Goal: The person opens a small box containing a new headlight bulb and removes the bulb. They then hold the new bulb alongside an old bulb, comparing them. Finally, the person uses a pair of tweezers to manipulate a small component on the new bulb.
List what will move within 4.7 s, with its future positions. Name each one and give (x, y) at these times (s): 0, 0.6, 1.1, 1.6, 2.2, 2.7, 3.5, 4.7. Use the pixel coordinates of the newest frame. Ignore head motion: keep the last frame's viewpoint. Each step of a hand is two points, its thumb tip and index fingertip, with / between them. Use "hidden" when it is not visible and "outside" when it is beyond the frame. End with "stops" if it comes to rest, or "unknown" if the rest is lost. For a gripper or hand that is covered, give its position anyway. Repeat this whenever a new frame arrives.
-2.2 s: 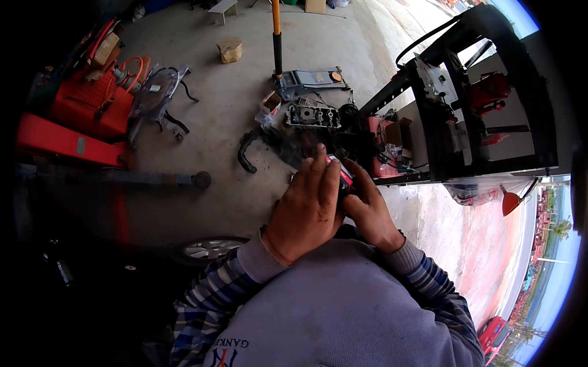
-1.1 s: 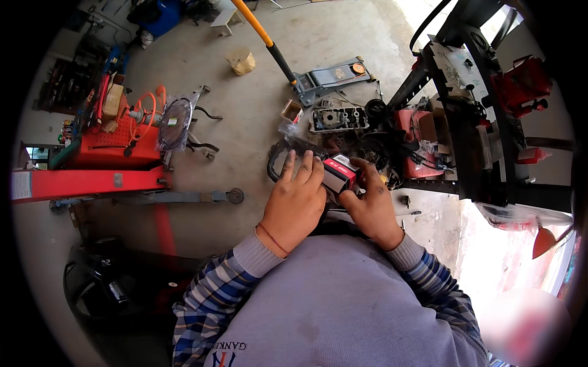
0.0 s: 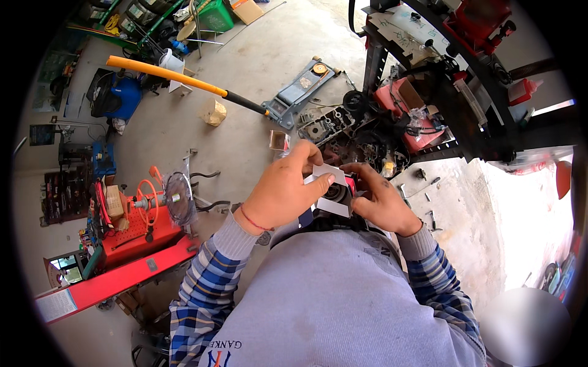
small red, white and navy cardboard box: (334, 191) (325, 191) (311, 191) (301, 191) (283, 174) (258, 185) (262, 195) (289, 231)
shiny new thermostat with brass core: (334, 192) (328, 203) (309, 183) (307, 187) (315, 194) (354, 182) (343, 196) (356, 250)
left hand: (330, 179)/(320, 160) (309, 203)/(315, 169) (290, 188)/(283, 159) (289, 201)/(271, 165) (261, 181)/(243, 149) (220, 195)/(219, 164) (222, 208)/(224, 171) (255, 221)/(272, 200)
right hand: (357, 203)/(347, 170) (341, 212)/(358, 161) (337, 206)/(340, 161) (325, 201)/(335, 175) (323, 220)/(334, 202) (371, 198)/(367, 171) (358, 211)/(355, 186) (371, 243)/(364, 229)

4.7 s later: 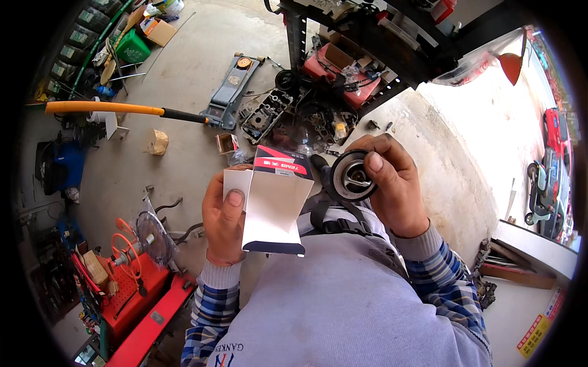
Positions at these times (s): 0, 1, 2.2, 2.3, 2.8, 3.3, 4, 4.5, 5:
small red, white and navy cardboard box: (277, 193) (321, 172) hidden hidden hidden hidden (344, 171) stops
shiny new thermostat with brass core: (355, 175) (435, 203) (456, 168) (462, 163) (459, 119) (423, 127) (446, 149) (469, 149) (485, 206)
dull worn thermostat: hidden hidden (420, 0) (420, 0) (420, 0) (420, 0) (411, 4) (479, 91) (503, 162)
left hand: (237, 193)/(246, 172) (346, 159)/(340, 142) (455, 187)/(469, 150) (461, 186)/(471, 144) (458, 151)/(471, 99) (424, 127)/(429, 93) (419, 14)/outside (473, 84)/(474, 99) (500, 174)/(498, 172)
right hand: (367, 157)/(352, 153) (445, 199)/(439, 198) (465, 160)/(453, 162) (474, 158)/(459, 156) (471, 142)/(464, 122) (435, 134)/(423, 127) (454, 156)/(446, 151) (479, 161)/(468, 146) (492, 220)/(483, 202)

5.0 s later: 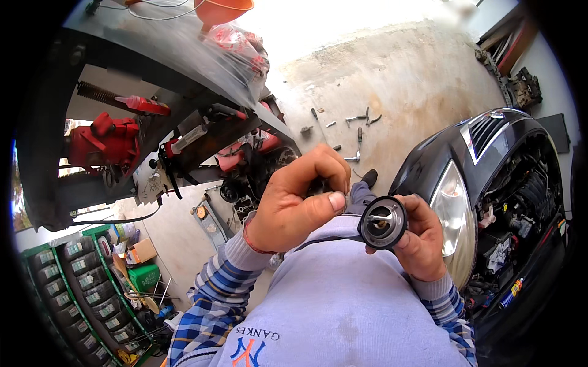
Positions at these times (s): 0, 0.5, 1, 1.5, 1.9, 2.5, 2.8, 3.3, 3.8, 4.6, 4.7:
shiny new thermostat with brass core: (383, 222) (486, 140) (504, 97) (490, 17) (500, 22) hidden hidden hidden (544, 71) hidden hidden
dull worn thermostat: (322, 190) (474, 119) (494, 65) outside outside (531, 45) (539, 55) hidden hidden hidden hidden
left hand: (340, 201)/(342, 188) (474, 119)/(468, 121) (487, 51)/(488, 69) outside (493, 4)/(492, 9) (529, 46)/(536, 54) (539, 58)/(542, 63) unknown
right hand: (401, 239)/(387, 201) (494, 157)/(489, 129) (512, 103)/(506, 96) (493, 17)/(496, 22) (510, 31)/(500, 22) (524, 50)/(523, 51) (530, 59)/(529, 62) (539, 63)/(536, 64) (551, 81)/(547, 79) unknown

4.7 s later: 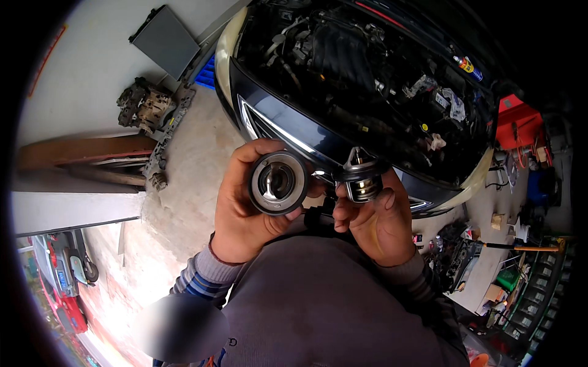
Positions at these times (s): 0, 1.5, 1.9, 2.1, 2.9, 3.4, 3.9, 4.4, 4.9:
shiny new thermostat with brass core: (361, 175) (342, 195) (337, 196) (328, 194) (338, 191) (348, 188) (345, 198) (347, 198) (355, 210)
dull worn thermostat: (278, 183) (283, 209) (274, 191) (269, 182) (287, 182) (288, 180) (289, 194) (285, 194) (284, 213)
left hand: (303, 216)/(279, 141) (318, 232)/(282, 155) (312, 211)/(282, 145) (302, 196)/(282, 140) (315, 194)/(299, 145) (318, 197)/(303, 144) (325, 216)/(304, 148) (322, 218)/(296, 145) (324, 237)/(303, 176)
right hand: (393, 195)/(358, 164) (381, 194)/(347, 178) (359, 207)/(349, 188) (343, 225)/(349, 196) (345, 212)/(345, 160) (380, 170)/(335, 179) (377, 176)/(332, 194) (326, 236)/(367, 165) (330, 239)/(376, 195)

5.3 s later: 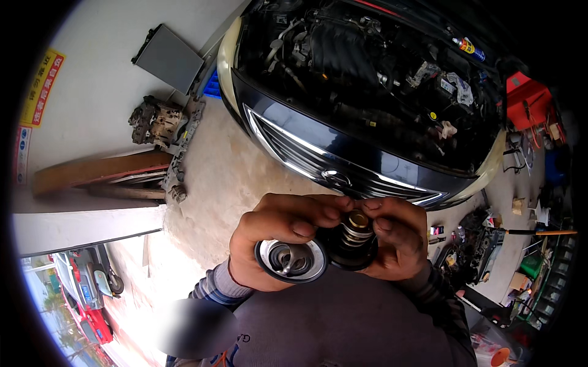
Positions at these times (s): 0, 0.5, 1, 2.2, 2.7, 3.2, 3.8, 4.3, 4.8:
shiny new thermostat with brass core: (353, 237) (356, 269) (360, 265) (384, 226) (378, 227) (386, 253) (378, 236) (367, 218) (362, 216)
dull worn thermostat: (291, 258) (294, 279) (302, 262) (324, 260) (318, 256) (321, 278) (309, 256) (313, 231) (307, 236)
left hand: (324, 270)/(305, 234) (325, 297)/(299, 266) (340, 281)/(309, 241) (354, 262)/(341, 232) (352, 264)/(331, 234) (349, 286)/(334, 262) (345, 260)/(321, 229) (343, 246)/(321, 170) (339, 246)/(317, 187)
right hand: (337, 261)/(370, 222) (362, 272)/(380, 259) (358, 266)/(376, 258) (358, 267)/(402, 195) (352, 267)/(392, 197) (354, 277)/(387, 217) (354, 247)/(386, 204) (353, 225)/(371, 192) (355, 220)/(368, 185)

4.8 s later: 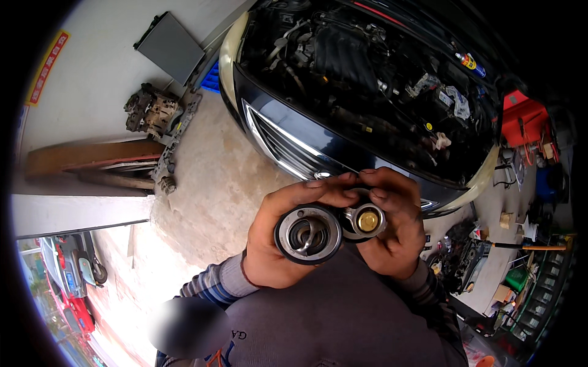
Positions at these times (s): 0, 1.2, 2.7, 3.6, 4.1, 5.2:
shiny new thermostat with brass core: (362, 217) (337, 201) (328, 194) (331, 206) (320, 201) (295, 203)
dull worn thermostat: (308, 234) (269, 202) (288, 179) (289, 193) (277, 219) (259, 230)
left hand: (337, 246)/(323, 185) (298, 215)/(265, 160) (262, 164)/(294, 181) (266, 177)/(287, 185) (309, 228)/(307, 180) (292, 235)/(278, 197)
right hand: (353, 221)/(371, 187) (325, 237)/(334, 179) (324, 223)/(325, 171) (321, 241)/(323, 184) (320, 234)/(317, 185) (308, 229)/(305, 189)

